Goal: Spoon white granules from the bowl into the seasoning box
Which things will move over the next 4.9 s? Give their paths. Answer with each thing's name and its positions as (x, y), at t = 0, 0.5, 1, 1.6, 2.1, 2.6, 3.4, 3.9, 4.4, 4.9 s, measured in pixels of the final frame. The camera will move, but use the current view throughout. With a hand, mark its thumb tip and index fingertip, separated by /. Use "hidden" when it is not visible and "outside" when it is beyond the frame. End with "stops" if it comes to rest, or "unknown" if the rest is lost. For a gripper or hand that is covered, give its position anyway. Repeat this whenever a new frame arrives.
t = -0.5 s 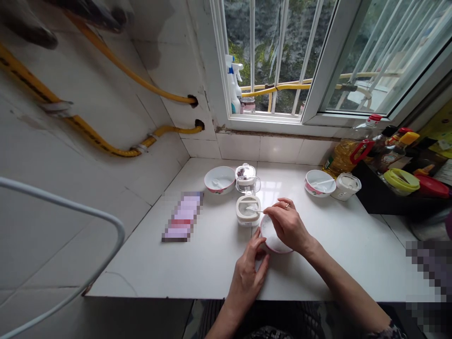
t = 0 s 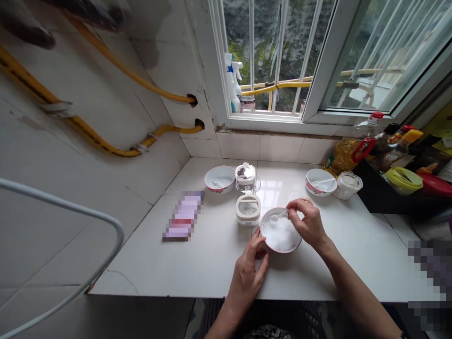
small white plastic spoon: (282, 216) (280, 218) (277, 211) (270, 205) (276, 221) (276, 220) (276, 210) (267, 204) (278, 217) (279, 217)
right hand: (292, 209)/(287, 213) (290, 210)/(286, 213) (289, 203)/(287, 205) (285, 205)/(278, 206) (286, 214)/(281, 217) (285, 215)/(279, 219) (287, 203)/(285, 205) (282, 207)/(275, 207) (286, 212)/(281, 216) (290, 210)/(285, 213)

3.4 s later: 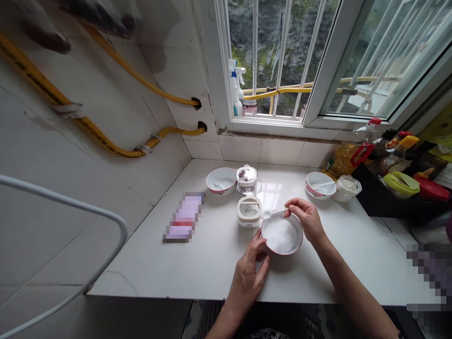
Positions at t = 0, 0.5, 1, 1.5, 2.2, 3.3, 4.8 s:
small white plastic spoon: (276, 212) (268, 206) (278, 218) (279, 218) (268, 203) (280, 217) (285, 218)
right hand: (288, 205)/(286, 207) (283, 208)/(276, 209) (286, 214)/(281, 218) (290, 213)/(285, 215) (282, 203)/(280, 202) (291, 211)/(285, 214) (296, 211)/(291, 216)

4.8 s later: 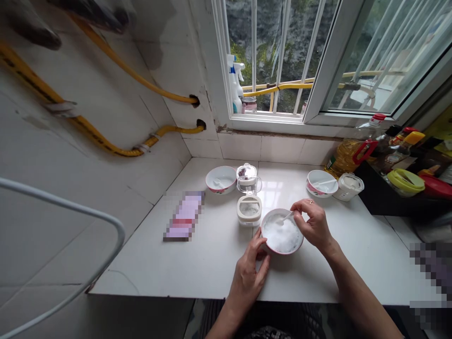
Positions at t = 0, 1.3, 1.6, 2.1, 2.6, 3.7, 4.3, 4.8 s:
small white plastic spoon: (286, 218) (260, 208) (277, 205) (278, 218) (282, 218) (279, 209) (278, 220) (281, 218)
right hand: (297, 210)/(291, 215) (276, 211)/(268, 213) (292, 204)/(287, 204) (288, 214)/(283, 217) (293, 207)/(290, 210) (294, 206)/(288, 206) (287, 214)/(282, 219) (292, 211)/(288, 214)

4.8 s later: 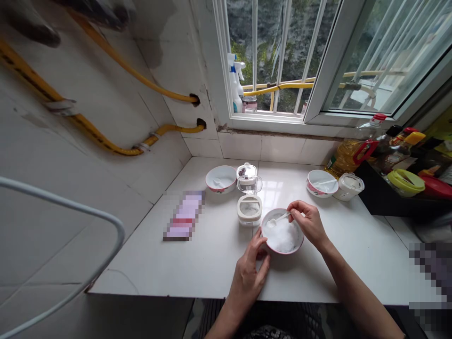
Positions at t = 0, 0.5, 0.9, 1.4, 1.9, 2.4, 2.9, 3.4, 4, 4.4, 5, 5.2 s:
small white plastic spoon: (281, 218) (281, 218) (277, 211) (260, 209) (279, 221) (280, 219) (279, 214) (258, 210) (285, 223) (282, 232) (284, 224) (283, 220)
right hand: (292, 210)/(288, 214) (292, 210)/(288, 213) (290, 203)/(287, 205) (276, 212)/(266, 215) (287, 215)/(282, 219) (291, 210)/(287, 214) (291, 206)/(288, 207) (272, 212)/(263, 216) (297, 213)/(291, 217) (289, 224)/(285, 229) (294, 213)/(289, 216) (295, 211)/(290, 212)

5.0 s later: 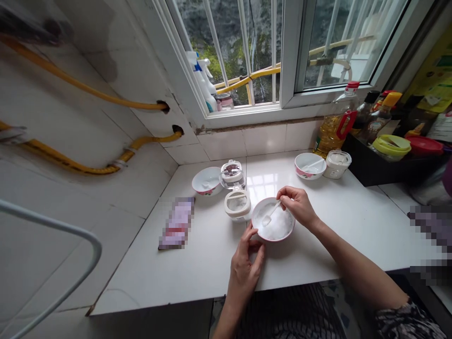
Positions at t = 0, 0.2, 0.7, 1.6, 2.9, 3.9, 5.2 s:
small white plastic spoon: (273, 211) (273, 208) (260, 194) (274, 214) (260, 195) (269, 215) (255, 195)
right hand: (282, 199)/(278, 202) (283, 197)/(278, 198) (273, 188)/(270, 189) (281, 205)/(275, 210) (272, 191)/(270, 191) (275, 208)/(271, 213) (268, 192)/(265, 192)

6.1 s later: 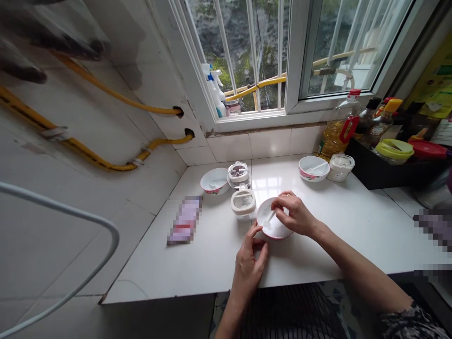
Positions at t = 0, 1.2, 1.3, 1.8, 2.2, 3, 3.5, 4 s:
small white plastic spoon: (271, 217) (270, 204) (265, 200) (257, 197) (276, 211) (276, 208) (273, 216) (276, 209)
right hand: (277, 209)/(272, 213) (279, 194)/(276, 196) (275, 191)/(273, 193) (272, 198)/(264, 200) (282, 203)/(277, 209) (284, 197)/(281, 201) (280, 204)/(275, 211) (284, 198)/(281, 201)

